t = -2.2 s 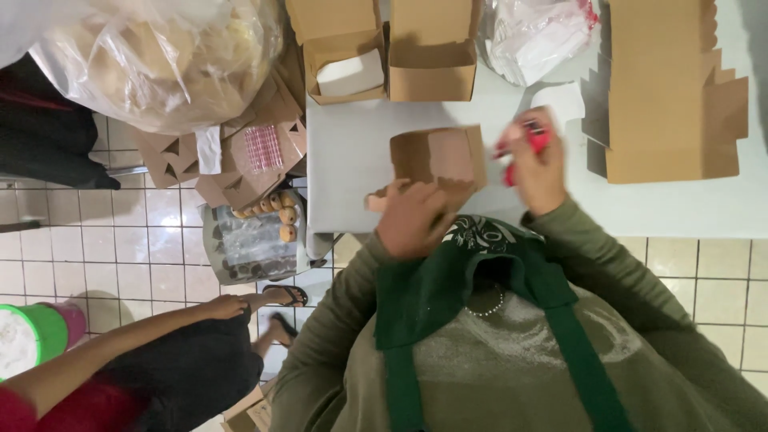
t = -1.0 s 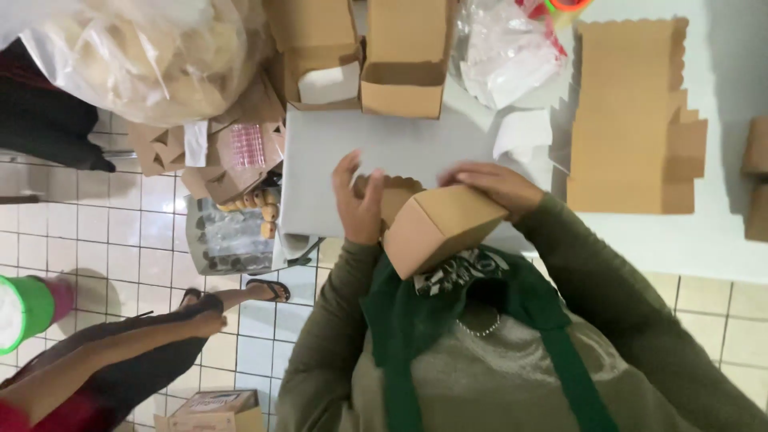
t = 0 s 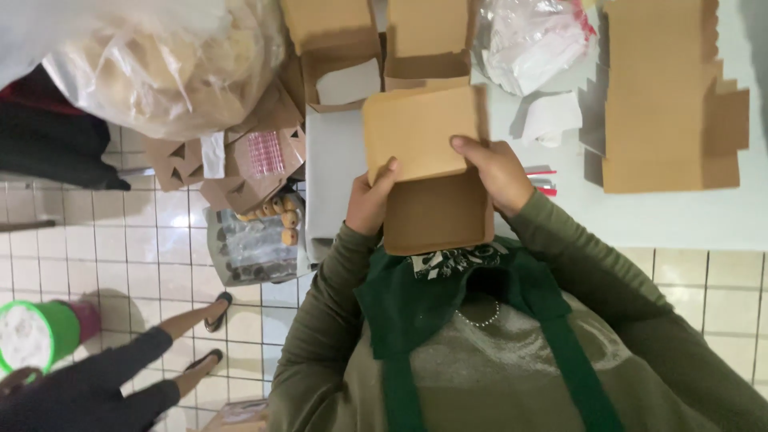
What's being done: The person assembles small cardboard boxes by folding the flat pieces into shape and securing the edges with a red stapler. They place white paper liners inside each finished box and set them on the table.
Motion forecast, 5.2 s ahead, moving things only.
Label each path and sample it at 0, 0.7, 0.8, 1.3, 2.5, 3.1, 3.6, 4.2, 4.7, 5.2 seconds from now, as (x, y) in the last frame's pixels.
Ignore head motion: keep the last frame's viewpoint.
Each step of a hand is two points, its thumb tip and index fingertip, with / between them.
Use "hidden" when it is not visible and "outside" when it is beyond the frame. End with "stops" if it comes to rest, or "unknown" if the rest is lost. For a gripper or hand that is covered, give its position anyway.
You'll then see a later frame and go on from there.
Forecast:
folded cardboard box with lid: (430, 174) (386, 169) (387, 163) (385, 155) (385, 155) (385, 155) (380, 148) (272, 161) stops
scalloped cardboard box blank: (668, 96) (668, 96) (668, 96) (668, 96) (668, 96) (668, 96) (726, 76) (692, 85) (437, 144) (415, 189)
white paper liner: (552, 118) (559, 125) (569, 128) (529, 137) (421, 172) (402, 177) (395, 179) (283, 193) stops
white paper liner: hidden hidden (570, 165) (527, 167) hidden (322, 195) stops
left hand: (394, 165)/(405, 162) (363, 174)/(341, 154) (360, 169)/(319, 150) (433, 175)/(420, 158) (453, 189)/(437, 142) (424, 209)/(414, 202) (412, 216)/(398, 198) (453, 161)/(451, 148) (466, 177)/(464, 150) (440, 220)/(435, 176)
right hand: (459, 139)/(449, 136) (563, 123)/(568, 118) (572, 117)/(575, 109) (538, 125)/(539, 125) (439, 181)/(429, 152) (421, 198)/(405, 172) (638, 117)/(654, 104) (664, 128)/(668, 118) (513, 193)/(504, 184) (453, 199)/(436, 181)

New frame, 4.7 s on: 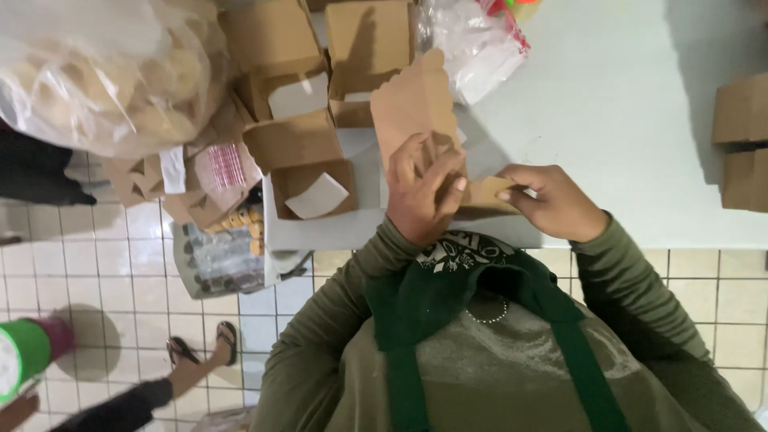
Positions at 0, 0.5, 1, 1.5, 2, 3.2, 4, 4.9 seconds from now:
red stapler: (532, 190) (532, 190) (532, 190) (532, 190) (532, 190) (530, 131) (403, 172) (393, 173)
scalloped cardboard box blank: (434, 144) (432, 178) (385, 194) (417, 205) (416, 196) (409, 204) (381, 193) (381, 199)
left hand: (460, 180)/(457, 152) (433, 223)/(427, 179) (418, 207)/(408, 184) (419, 205)/(420, 193) (407, 207)/(413, 198) (404, 212)/(395, 211) (400, 210)/(397, 208) (392, 212)/(392, 208)
right hand: (506, 195)/(496, 186) (445, 202)/(427, 184) (445, 205)/(437, 201) (440, 216)/(427, 206) (438, 214)/(427, 195) (517, 144)/(523, 127) (399, 165)/(399, 169) (381, 170)/(392, 170)

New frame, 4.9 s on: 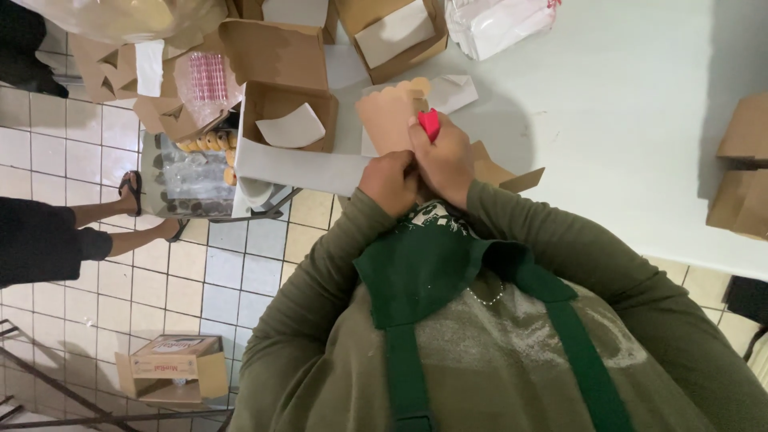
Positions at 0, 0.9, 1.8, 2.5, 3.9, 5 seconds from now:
red stapler: (428, 126) (532, 159) (516, 139) (533, 134) (551, 167) (551, 167)
scalloped cardboard box blank: (420, 150) (436, 151) (429, 131) (427, 146) (454, 135) (483, 117)
left hand: (415, 171)/(416, 166) (445, 171)/(443, 164) (468, 163)/(459, 165) (432, 154)/(418, 156) (402, 138)/(393, 156) (463, 195)/(467, 184)
right hand: (413, 121)/(422, 125) (502, 155)/(511, 151) (505, 124)/(504, 119) (516, 136)/(528, 131) (477, 175)/(477, 181) (467, 162)/(473, 157)

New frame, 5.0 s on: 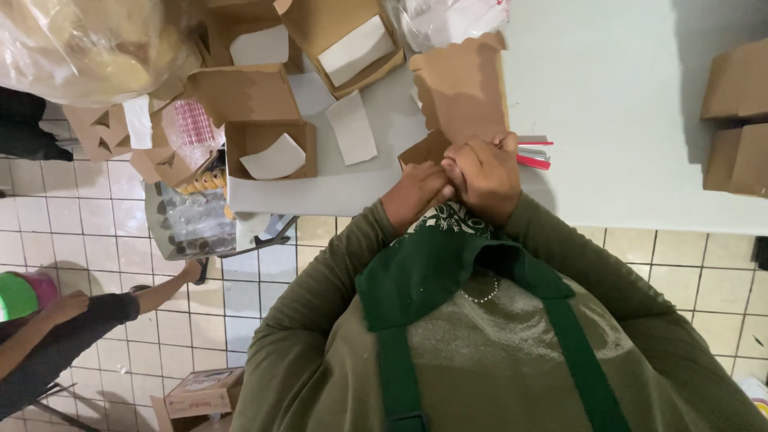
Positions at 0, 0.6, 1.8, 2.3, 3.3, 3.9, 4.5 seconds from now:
red stapler: (534, 154) (530, 138) (467, 134) (462, 137) (497, 135) (461, 165) (463, 160)
scalloped cardboard box blank: (458, 114) (450, 123) (471, 116) (469, 110) (415, 122) (407, 141) (424, 135)
left hand: (450, 193)/(453, 181) (428, 175)/(425, 179) (454, 184)/(453, 168) (451, 184)/(444, 178) (391, 170)/(392, 165) (420, 168)/(412, 144) (444, 170)/(439, 157)
right hand: (447, 160)/(453, 155) (530, 158)/(535, 138) (465, 113)/(456, 118) (451, 128)/(452, 134) (481, 138)/(484, 122) (443, 188)/(436, 147) (455, 173)/(432, 147)

